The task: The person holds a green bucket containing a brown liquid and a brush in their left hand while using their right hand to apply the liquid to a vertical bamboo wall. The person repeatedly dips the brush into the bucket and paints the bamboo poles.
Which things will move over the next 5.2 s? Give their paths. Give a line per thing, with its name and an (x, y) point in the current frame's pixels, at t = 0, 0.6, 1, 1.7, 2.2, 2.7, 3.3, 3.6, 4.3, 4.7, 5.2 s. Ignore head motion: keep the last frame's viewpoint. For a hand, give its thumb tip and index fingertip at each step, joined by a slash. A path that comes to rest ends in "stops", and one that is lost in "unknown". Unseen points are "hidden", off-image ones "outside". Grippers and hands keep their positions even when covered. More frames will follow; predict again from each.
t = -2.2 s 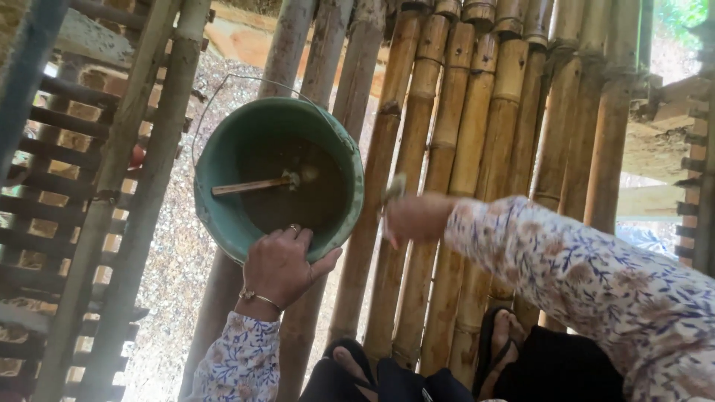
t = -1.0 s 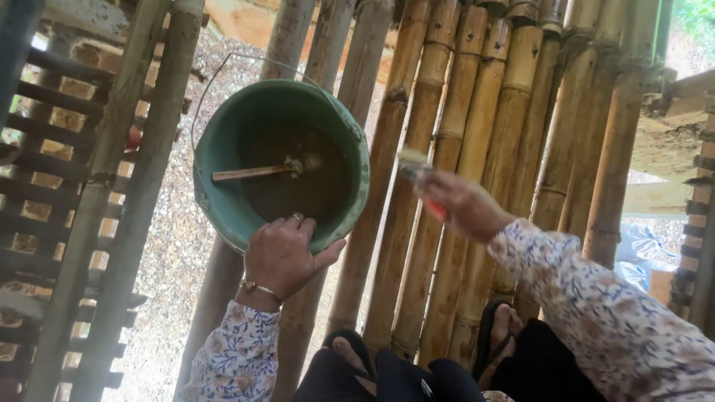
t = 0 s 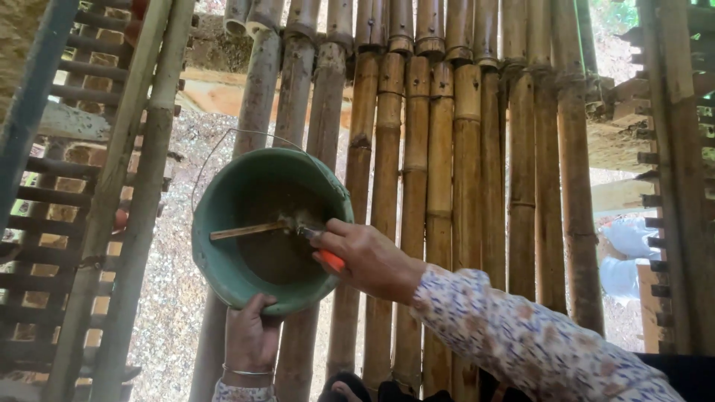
green plastic bucket: (273, 230) (312, 175) (306, 158) (304, 154) (306, 157) (324, 169) (344, 195) (349, 204) (352, 208) (311, 235) (265, 243)
orange-handled paintbrush: (315, 242) (464, 102) (413, 155) (435, 216) (436, 310) (456, 339) (454, 271) (454, 354) (420, 341) (463, 248) (281, 239)
left hand: (275, 294)/(267, 288) (299, 234)/(288, 226) (299, 219)/(287, 208) (300, 220)/(291, 209) (304, 224)/(292, 212) (314, 234)/(302, 222) (328, 257)/(316, 248) (332, 265)/(321, 253) (333, 271)/(322, 263) (297, 302)/(286, 294) (264, 311)/(260, 306)
right hand: (318, 256)/(312, 245) (468, 96)/(466, 97) (422, 155)/(419, 151) (441, 242)/(434, 223) (451, 329)/(441, 315) (465, 358)/(451, 346) (463, 292)/(448, 282) (464, 373)/(454, 361) (424, 364)/(419, 358) (457, 267)/(452, 252) (291, 251)/(286, 246)

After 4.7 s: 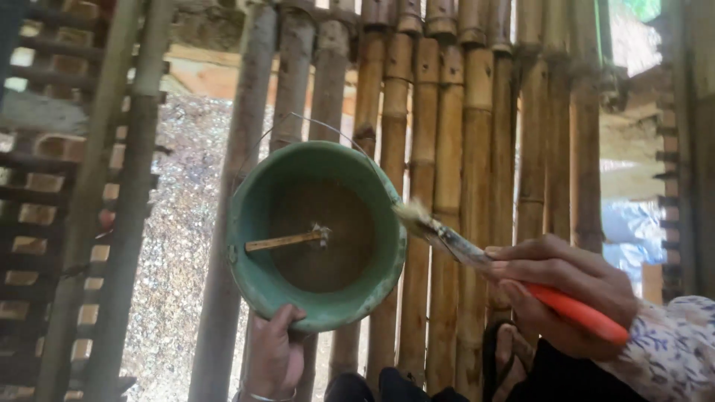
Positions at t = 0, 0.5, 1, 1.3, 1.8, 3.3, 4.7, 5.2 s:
green plastic bucket: (317, 236) (267, 244) (263, 222) (260, 219) (262, 209) (264, 193) (273, 182) (273, 176)
orange-handled paintbrush: (500, 271) (287, 244) (319, 181) (383, 33) (364, 70) (362, 51) (312, 56) (335, 98)
left hand: (303, 308)/(291, 300) (266, 317)/(262, 311) (261, 283)/(261, 272) (242, 271)/(214, 267) (246, 265)/(212, 266) (262, 240)/(231, 248) (265, 242)/(216, 251) (263, 238)/(216, 245)
right hand: (493, 292)/(487, 275) (298, 258)/(292, 251) (326, 187)/(306, 178) (388, 24)/(384, 24) (370, 90)/(362, 77) (365, 69)/(355, 49) (320, 73)/(319, 68) (335, 103)/(333, 99)

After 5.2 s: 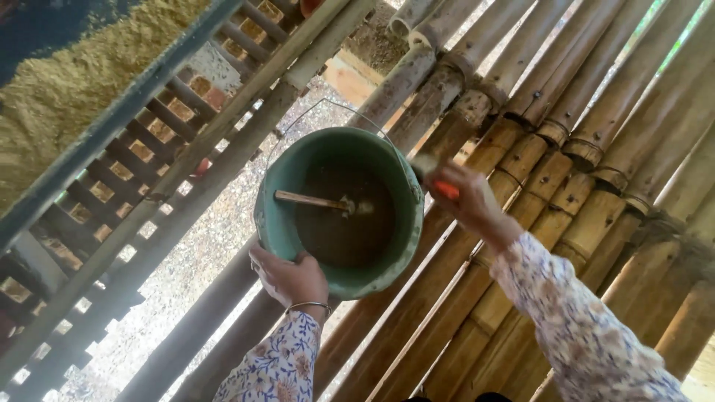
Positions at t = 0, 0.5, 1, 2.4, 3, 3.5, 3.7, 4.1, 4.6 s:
green plastic bucket: (340, 212) (335, 211) (329, 231) (320, 238) (322, 235) (320, 234) (320, 234) (300, 241) (295, 264)
orange-handled paintbrush: (435, 180) (477, 179) (476, 181) (462, 109) (409, 180) (442, 195) (475, 148) (457, 195) (444, 218)
left hand: (299, 261)/(259, 244) (305, 262)/(278, 237) (295, 284)/(292, 259) (383, 304)/(379, 274) (384, 305)/(379, 272) (381, 303)/(377, 272) (381, 302)/(378, 271) (330, 318)/(332, 290) (294, 337)/(313, 327)
right hand: (432, 184)/(432, 179) (493, 185)/(501, 176) (491, 198)/(486, 185) (485, 115)/(479, 132) (423, 173)/(433, 181) (451, 202)/(448, 198) (474, 159)/(472, 165) (460, 212)/(453, 220) (445, 235)/(439, 233)

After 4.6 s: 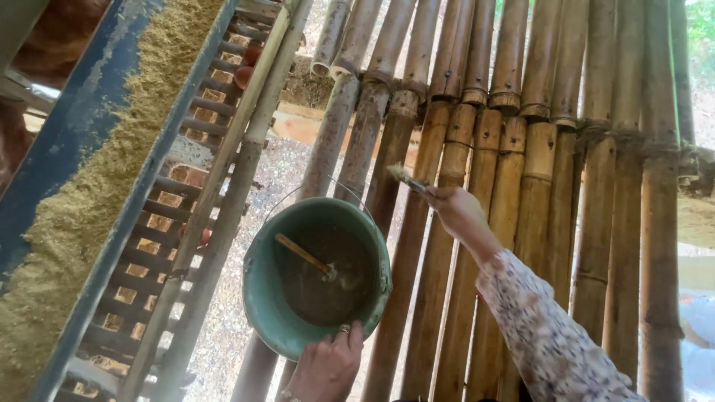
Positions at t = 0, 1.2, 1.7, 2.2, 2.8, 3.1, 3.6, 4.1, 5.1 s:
green plastic bucket: (317, 280) (309, 318) (310, 319) (310, 316) (307, 323) (295, 335) (299, 367) stops
orange-handled paintbrush: (420, 189) (367, 204) (370, 179) (386, 209) (387, 271) (408, 203) (381, 276) (316, 344) (373, 313)
left hand: (342, 342)/(354, 326) (372, 352)/(371, 352) (370, 349)/(373, 351) (393, 348)/(370, 349) (383, 360)/(367, 358) (358, 393)/(344, 395) outside (372, 399)/outside (379, 393)/(363, 392)
right hand: (426, 201)/(422, 203) (396, 197)/(394, 213) (383, 175)/(391, 190) (403, 217)/(397, 217) (401, 278)/(400, 290) (415, 218)/(414, 221) (423, 308)/(394, 285) (324, 381)/(346, 389) (401, 311)/(405, 325)

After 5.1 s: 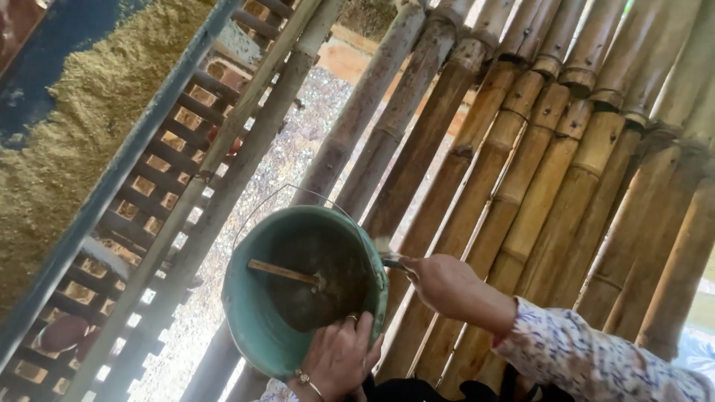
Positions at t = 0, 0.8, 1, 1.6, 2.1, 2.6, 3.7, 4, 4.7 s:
green plastic bucket: (305, 293) (307, 294) (297, 311) (276, 351) (277, 347) (278, 349) (274, 349) stops
orange-handled paintbrush: (393, 261) (418, 221) (406, 225) (399, 212) (388, 215) (383, 214) (370, 284) (418, 205) (382, 292)
left hand: (383, 337)/(366, 333) (267, 337)/(241, 318) (256, 354)/(244, 333) (230, 396)/(219, 375) (221, 387)/(215, 374) (221, 366)/(223, 381) (218, 366)/(221, 369) (217, 373)/(210, 381) (211, 373)/(193, 372)
right hand: (424, 266)/(423, 280) (425, 236)/(423, 236) (419, 240)/(403, 213) (420, 237)/(404, 216) (406, 230)/(409, 241) (409, 234)/(411, 238) (416, 300)/(383, 272) (426, 231)/(422, 213) (404, 314)/(394, 294)

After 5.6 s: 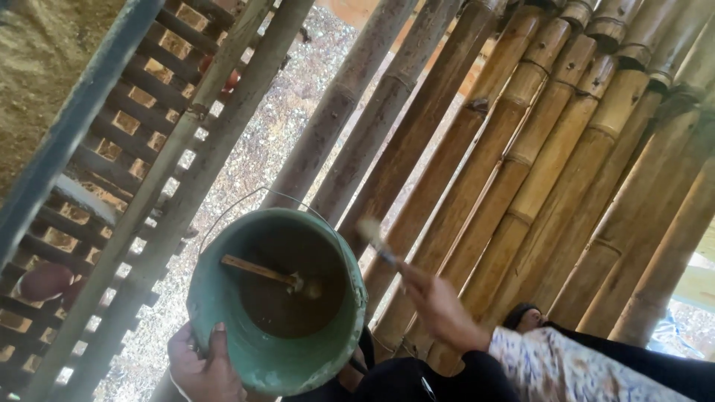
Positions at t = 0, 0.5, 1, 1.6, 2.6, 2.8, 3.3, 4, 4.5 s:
green plastic bucket: (278, 301) (279, 295) (279, 297) (289, 289) (295, 269) (296, 269) (307, 251) (348, 182) (363, 146)
orange-handled paintbrush: (388, 255) (394, 239) (382, 276) (428, 196) (446, 159) (419, 194) (418, 200) (406, 183) (550, 52)
left hand: (218, 324)/(192, 324) (221, 316)/(199, 314) (221, 315)/(200, 313) (232, 305)/(209, 301) (241, 287)/(220, 281) (248, 285)/(223, 273) (260, 275)/(245, 256) (297, 197)/(284, 173) (317, 155)/(301, 138)
right hand: (410, 280)/(402, 258) (410, 276)/(396, 258) (402, 292)/(390, 267) (442, 233)/(437, 210) (459, 187)/(450, 179) (433, 214)/(430, 228) (437, 207)/(426, 200) (431, 203)/(415, 188) (573, 76)/(559, 75)

